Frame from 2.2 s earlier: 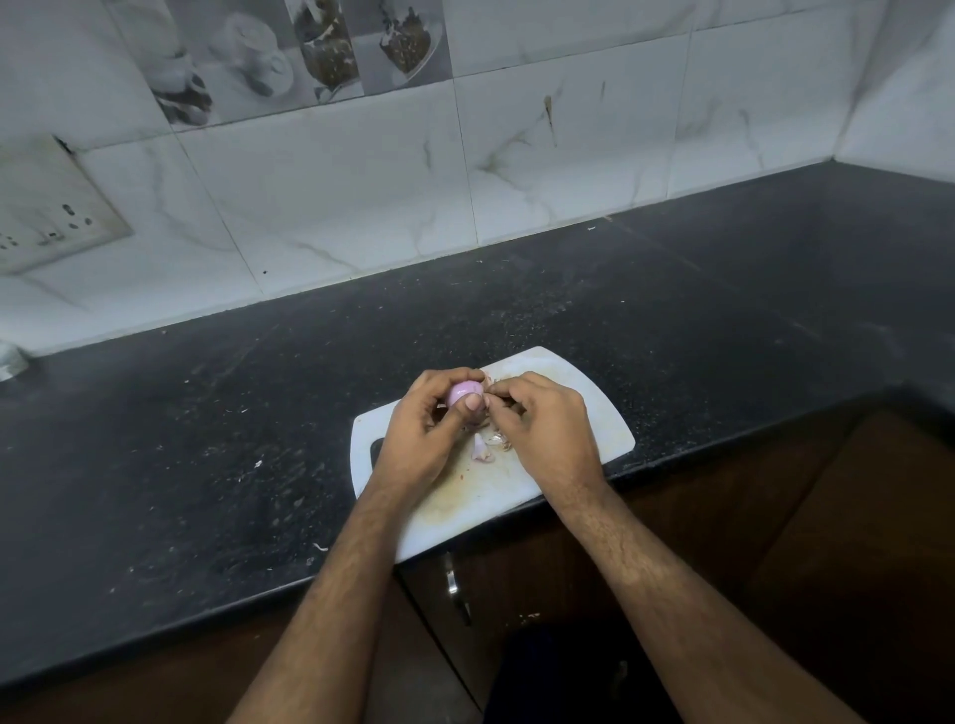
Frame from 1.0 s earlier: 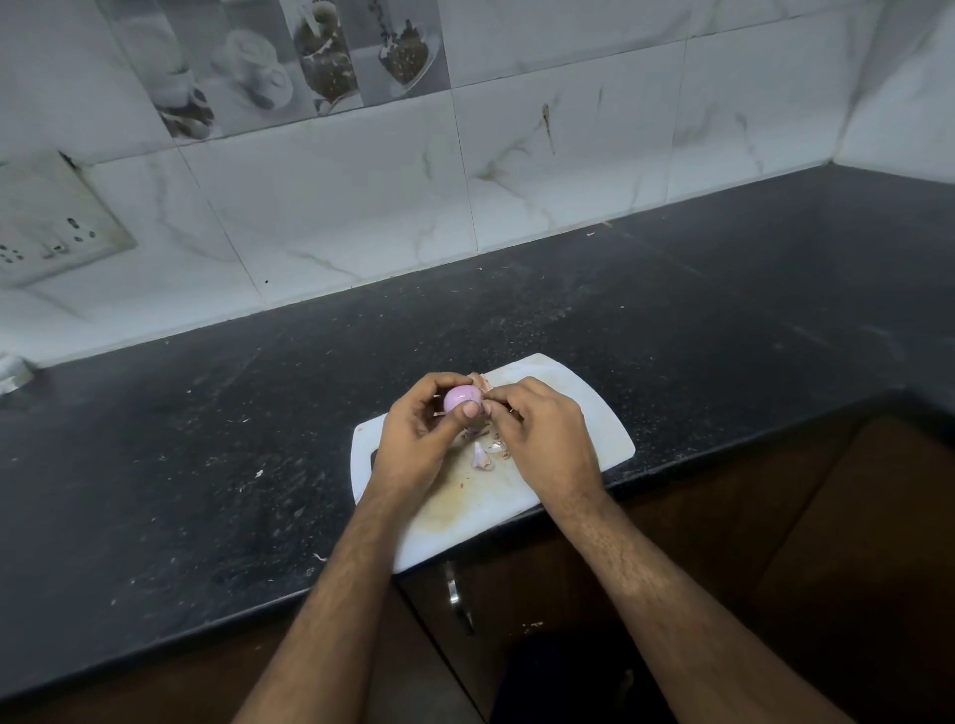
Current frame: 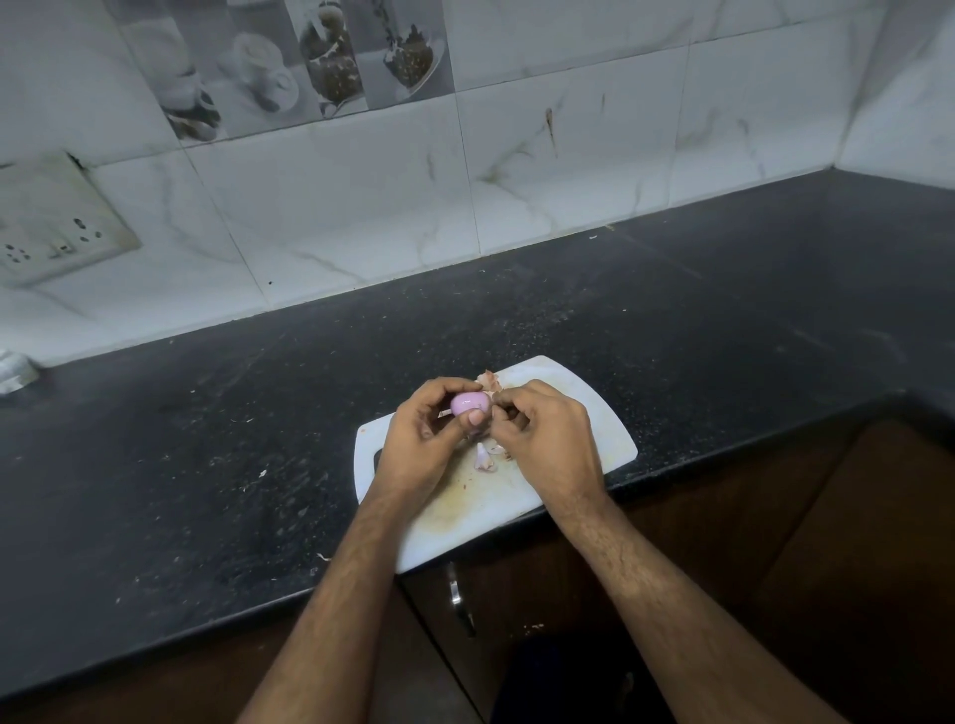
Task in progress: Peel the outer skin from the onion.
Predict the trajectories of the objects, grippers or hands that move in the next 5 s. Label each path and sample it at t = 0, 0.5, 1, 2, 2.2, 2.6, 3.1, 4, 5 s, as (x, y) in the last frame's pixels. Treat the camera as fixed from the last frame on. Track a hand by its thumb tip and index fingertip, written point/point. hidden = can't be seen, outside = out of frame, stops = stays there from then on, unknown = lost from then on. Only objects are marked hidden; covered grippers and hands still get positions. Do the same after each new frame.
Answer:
left hand: (482, 409)/(480, 389) (481, 406)/(478, 386) (480, 410)/(480, 390) (463, 392)/(474, 384) (463, 393)/(478, 385) (472, 393)/(479, 380) (473, 393)/(479, 379) (479, 407)/(475, 387) (462, 393)/(465, 382)
right hand: (491, 409)/(495, 407) (492, 397)/(489, 381) (492, 398)/(489, 389) (517, 395)/(512, 404) (514, 388)/(496, 389) (497, 394)/(490, 385) (494, 402)/(493, 389) (497, 401)/(496, 392) (518, 399)/(502, 389)

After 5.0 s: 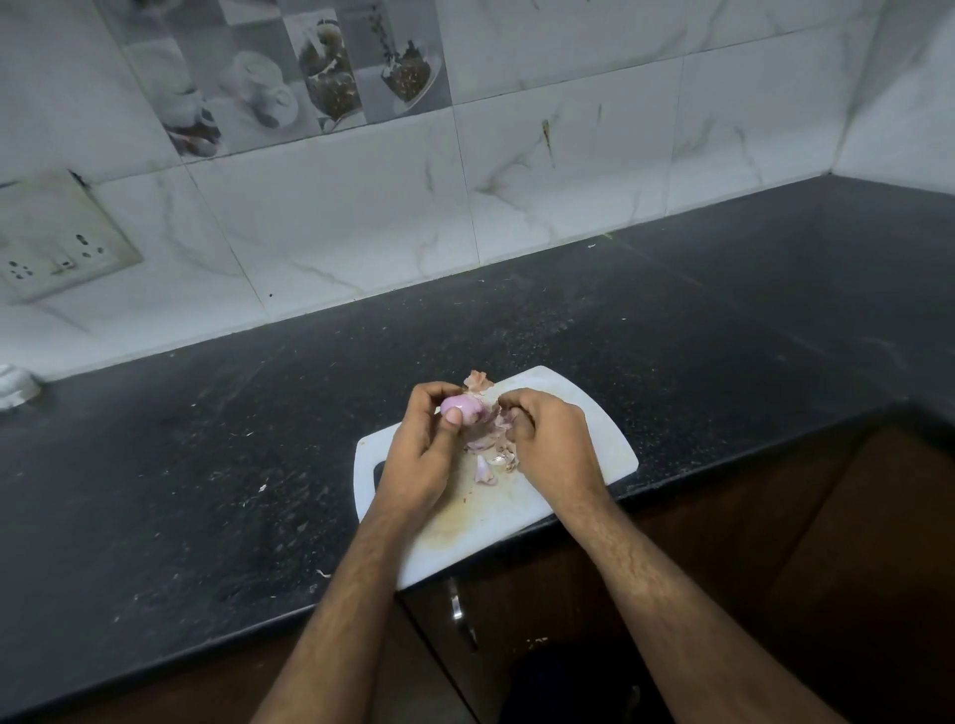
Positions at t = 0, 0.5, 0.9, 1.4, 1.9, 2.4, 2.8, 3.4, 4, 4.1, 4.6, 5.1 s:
left hand: (461, 406)/(463, 394) (476, 414)/(477, 404) (477, 416)/(476, 407) (476, 415)/(478, 407) (451, 399)/(462, 404) (461, 398)/(467, 424) (457, 395)/(462, 425) (459, 395)/(468, 417) (446, 385)/(459, 409) (455, 390)/(458, 409) (475, 402)/(458, 416) (483, 407)/(461, 412)
right hand: (517, 411)/(502, 401) (496, 412)/(490, 407) (494, 416)/(490, 411) (506, 418)/(503, 428) (492, 407)/(493, 405) (488, 424)/(481, 411) (487, 421)/(477, 415) (487, 422)/(475, 414) (511, 409)/(502, 413) (502, 404)/(492, 409) (485, 413)/(491, 419) (489, 420)/(496, 427)

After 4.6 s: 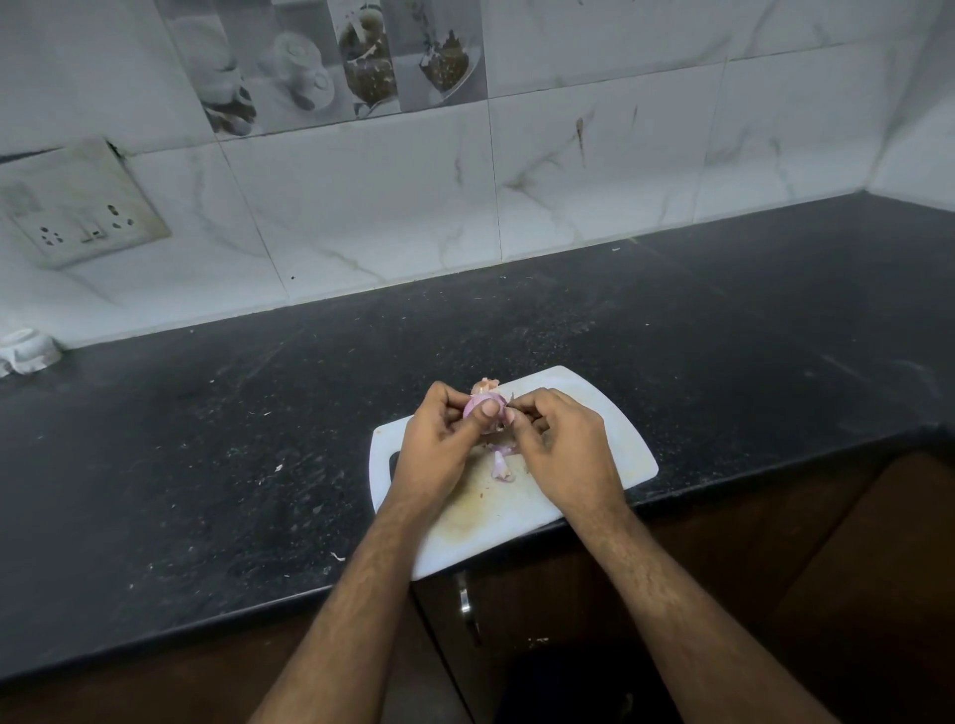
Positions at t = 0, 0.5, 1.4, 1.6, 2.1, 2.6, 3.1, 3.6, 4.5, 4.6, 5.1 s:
left hand: (499, 397)/(479, 409) (508, 402)/(483, 406) (484, 393)/(479, 405) (486, 396)/(482, 407) (481, 396)/(484, 414) (472, 391)/(479, 412) (484, 390)/(483, 411) (494, 394)/(491, 408) (474, 397)/(498, 399) stops
right hand: (508, 409)/(513, 415) (510, 416)/(517, 423) (503, 410)/(509, 414) (500, 418)/(511, 421) (522, 409)/(531, 417) (533, 415)/(524, 399) (506, 418)/(501, 404) (505, 421)/(508, 420) (525, 410)/(537, 418) (528, 413)/(537, 418) (523, 415)/(530, 427)

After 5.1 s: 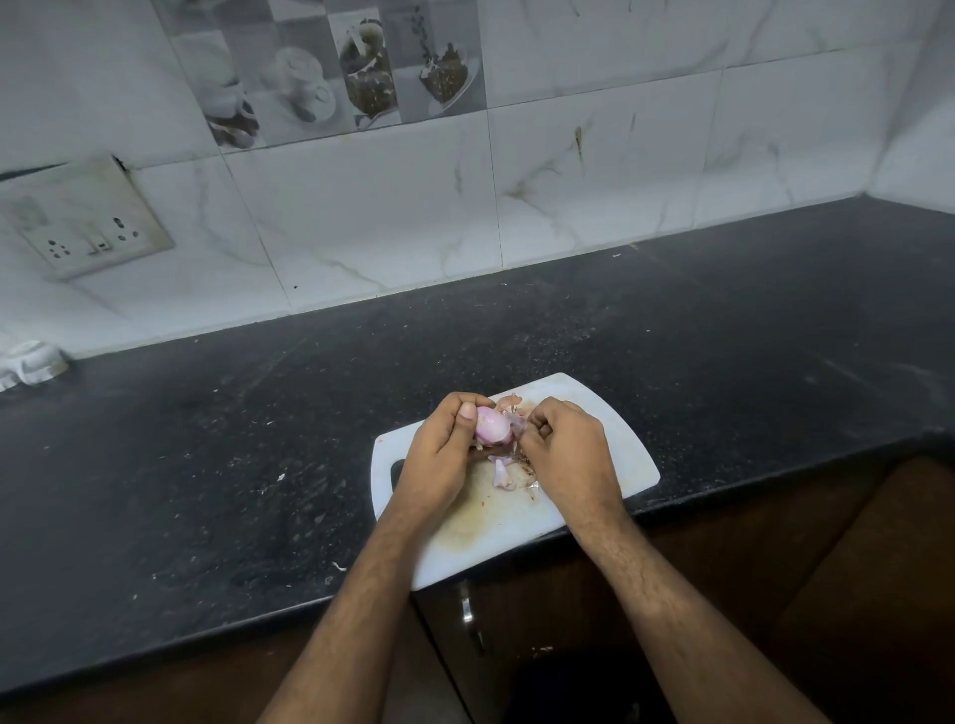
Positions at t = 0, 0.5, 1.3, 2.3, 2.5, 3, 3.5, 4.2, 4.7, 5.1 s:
left hand: (471, 401)/(495, 410) (475, 407)/(500, 414) (480, 409)/(503, 414) (469, 402)/(493, 415) (472, 400)/(491, 413) (490, 406)/(479, 414) (495, 407)/(482, 411) (483, 410)/(486, 418) (470, 400)/(493, 410) (527, 440)/(487, 402)
right hand: (524, 423)/(530, 435) (501, 408)/(505, 413) (523, 414)/(525, 432) (514, 415)/(522, 424) (524, 421)/(518, 406) (511, 414)/(505, 411) (517, 416)/(501, 408) (517, 420)/(519, 421) (510, 413)/(500, 395) (508, 431)/(498, 427)

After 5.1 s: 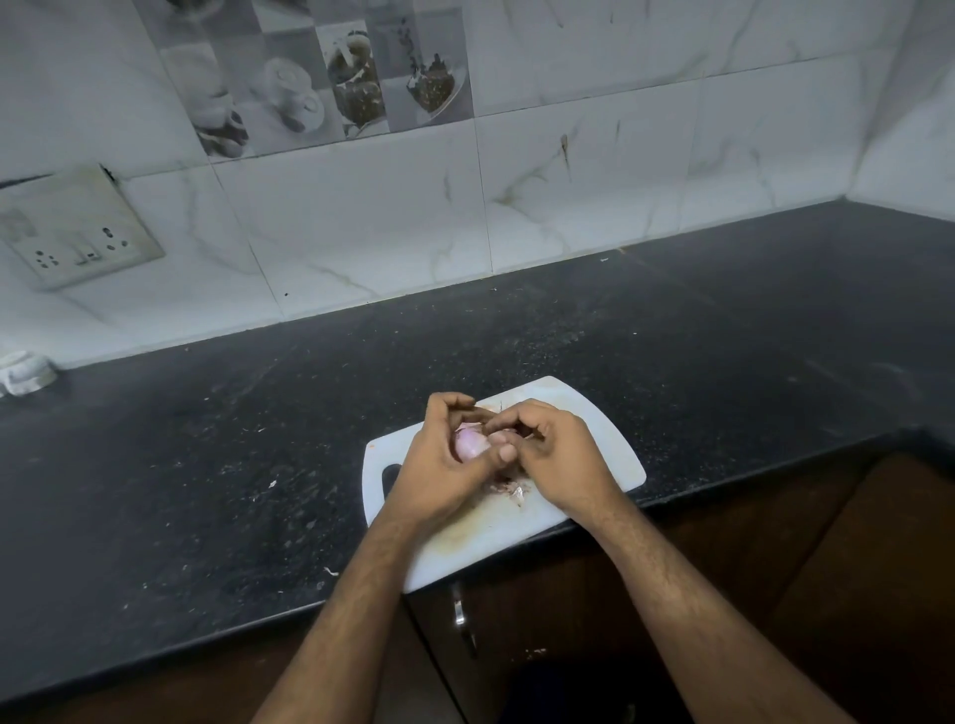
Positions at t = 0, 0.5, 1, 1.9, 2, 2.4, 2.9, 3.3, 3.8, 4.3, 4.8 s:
small red onion: (472, 442) (477, 444) (471, 439) (479, 435) (478, 433) (467, 421) (472, 419) (478, 423) (472, 426) (474, 428) (460, 426)
left hand: (516, 443)/(476, 406) (521, 476)/(481, 425) (513, 482)/(471, 411) (514, 473)/(497, 424) (513, 468)/(496, 422) (500, 437)/(479, 398) (494, 426)/(481, 403) (474, 399)/(491, 397) (470, 401)/(489, 411) (480, 410)/(491, 418) (435, 393)/(468, 414)
right hand: (497, 435)/(487, 430) (504, 425)/(490, 429) (504, 415)/(490, 412) (502, 423)/(495, 434) (500, 422)/(493, 432) (527, 436)/(494, 423) (504, 420)/(494, 406) (499, 426)/(498, 412) (495, 434)/(490, 417) (492, 437)/(495, 428) (525, 426)/(501, 405)

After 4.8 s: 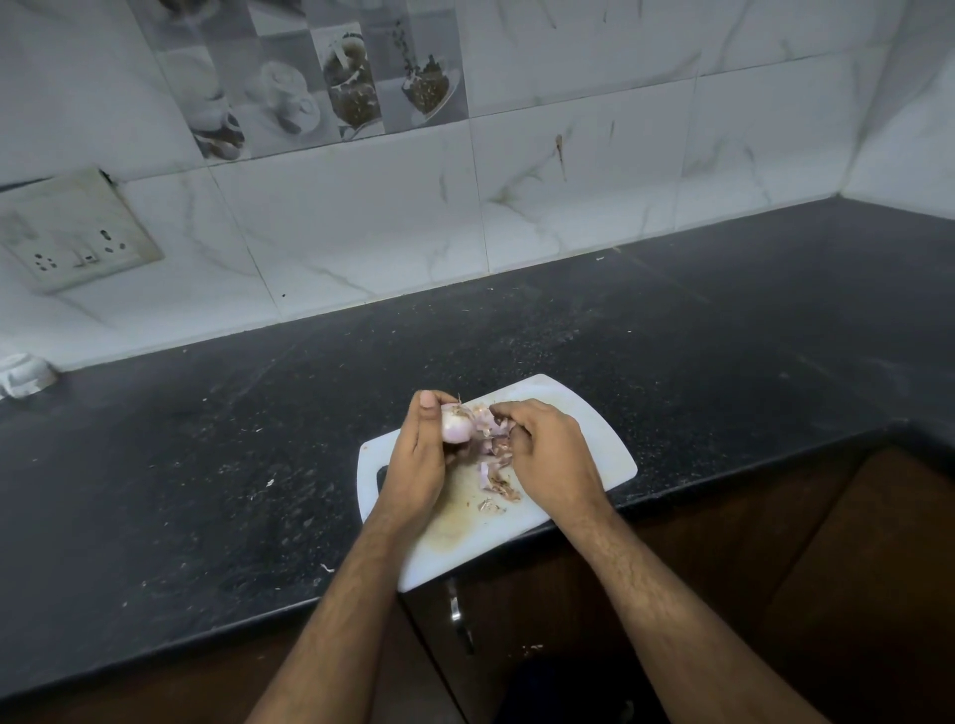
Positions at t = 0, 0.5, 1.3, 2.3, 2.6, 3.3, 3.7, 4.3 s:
small red onion: (455, 424) (453, 426) (447, 425) (469, 442) (464, 434) (467, 430) (473, 425) (478, 415)
left hand: (430, 392)/(463, 412) (420, 386)/(462, 421) (413, 385)/(458, 420) (446, 392)/(486, 431) (437, 392)/(477, 431) (466, 401)/(474, 415) (502, 436)/(481, 415) (490, 442)/(476, 396)
right hand: (520, 423)/(496, 403) (481, 423)/(476, 413) (486, 432)/(484, 427) (487, 429)/(490, 430) (499, 409)/(492, 420) (476, 448)/(490, 451) (506, 407)/(494, 387) (490, 423)/(499, 416)

